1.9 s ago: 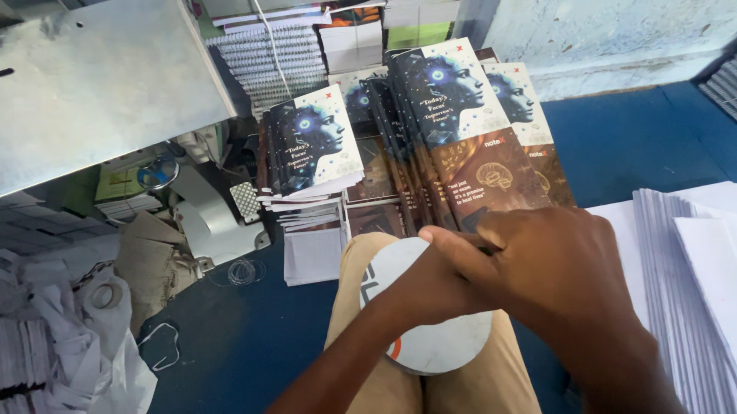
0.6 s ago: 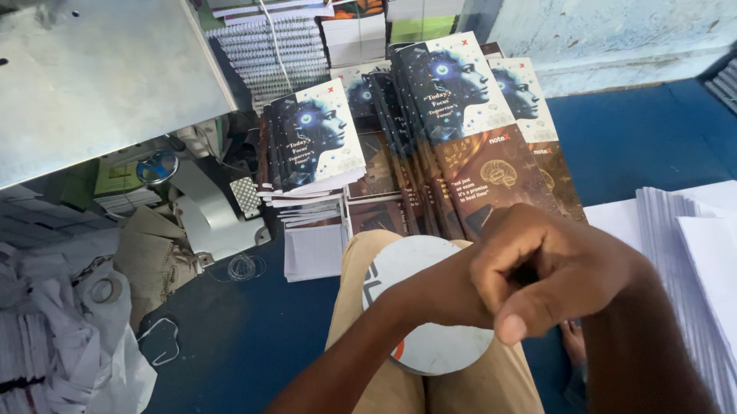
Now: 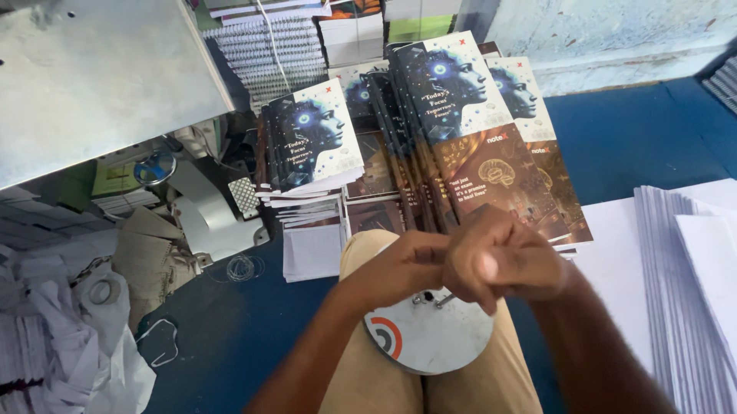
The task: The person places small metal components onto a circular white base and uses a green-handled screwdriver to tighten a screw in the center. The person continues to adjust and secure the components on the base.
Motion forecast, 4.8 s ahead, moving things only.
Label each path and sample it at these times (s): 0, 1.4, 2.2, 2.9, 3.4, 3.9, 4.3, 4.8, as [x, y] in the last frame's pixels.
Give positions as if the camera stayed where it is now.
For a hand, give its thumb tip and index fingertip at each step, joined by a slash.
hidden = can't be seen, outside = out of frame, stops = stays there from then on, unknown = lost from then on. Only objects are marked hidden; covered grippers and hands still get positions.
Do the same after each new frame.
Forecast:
green-handled screwdriver: [449, 297] [468, 283] [479, 272] [453, 233] [442, 234] [441, 238] [440, 242] [439, 246]
left hand: [455, 276]/[475, 262] [425, 248]/[419, 234] [424, 248]/[419, 231] [434, 269]/[442, 256] [439, 268]/[436, 261] [436, 271]/[437, 264] [436, 273]/[436, 268] [433, 279]/[437, 270]
right hand: [490, 259]/[497, 302] [539, 187]/[506, 249] [578, 177]/[541, 247] [492, 125]/[472, 175] [453, 137]/[434, 174] [450, 142]/[431, 181] [449, 148]/[430, 187] [449, 160]/[429, 198]

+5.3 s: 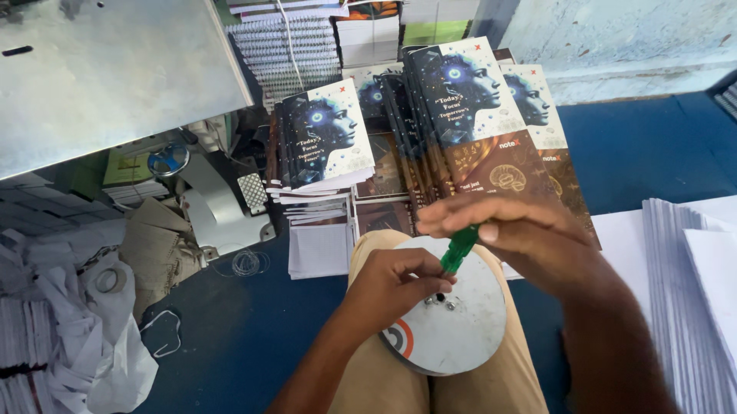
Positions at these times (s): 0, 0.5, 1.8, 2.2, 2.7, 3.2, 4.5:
green-handled screwdriver: [455, 255] [450, 259] [466, 241] [465, 241] [462, 242] [451, 241] [448, 253]
left hand: [445, 286]/[448, 280] [440, 289]/[450, 281] [474, 262]/[455, 202] [475, 261]/[448, 191] [461, 269]/[448, 194] [449, 266]/[438, 198] [463, 277]/[455, 194]
right hand: [485, 228]/[449, 225] [470, 249]/[447, 227] [441, 245]/[478, 226] [433, 236]/[491, 230] [426, 244]/[488, 236] [436, 243]/[471, 218] [456, 262]/[453, 225]

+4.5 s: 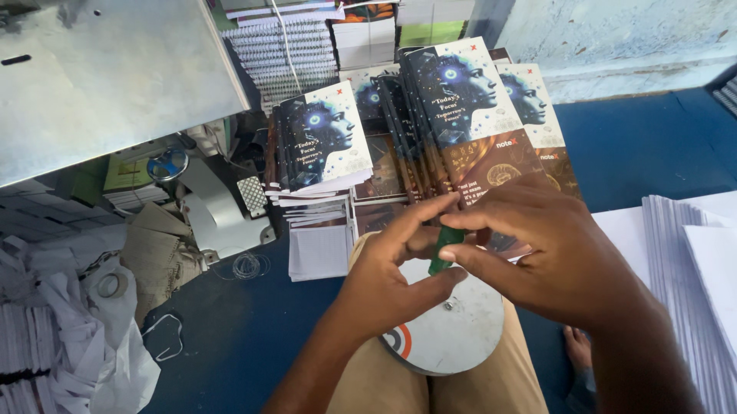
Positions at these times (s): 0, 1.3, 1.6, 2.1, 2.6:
green-handled screwdriver: [443, 255] [453, 243] [451, 244] [446, 245] [442, 253]
left hand: [459, 279]/[450, 196] [456, 271]/[443, 195] [450, 272]/[451, 197] [447, 270]/[445, 194] [459, 274]/[450, 203]
right hand: [450, 264]/[447, 227] [441, 234]/[492, 230] [433, 245]/[503, 241] [450, 255]/[437, 212] [446, 258]/[442, 217]

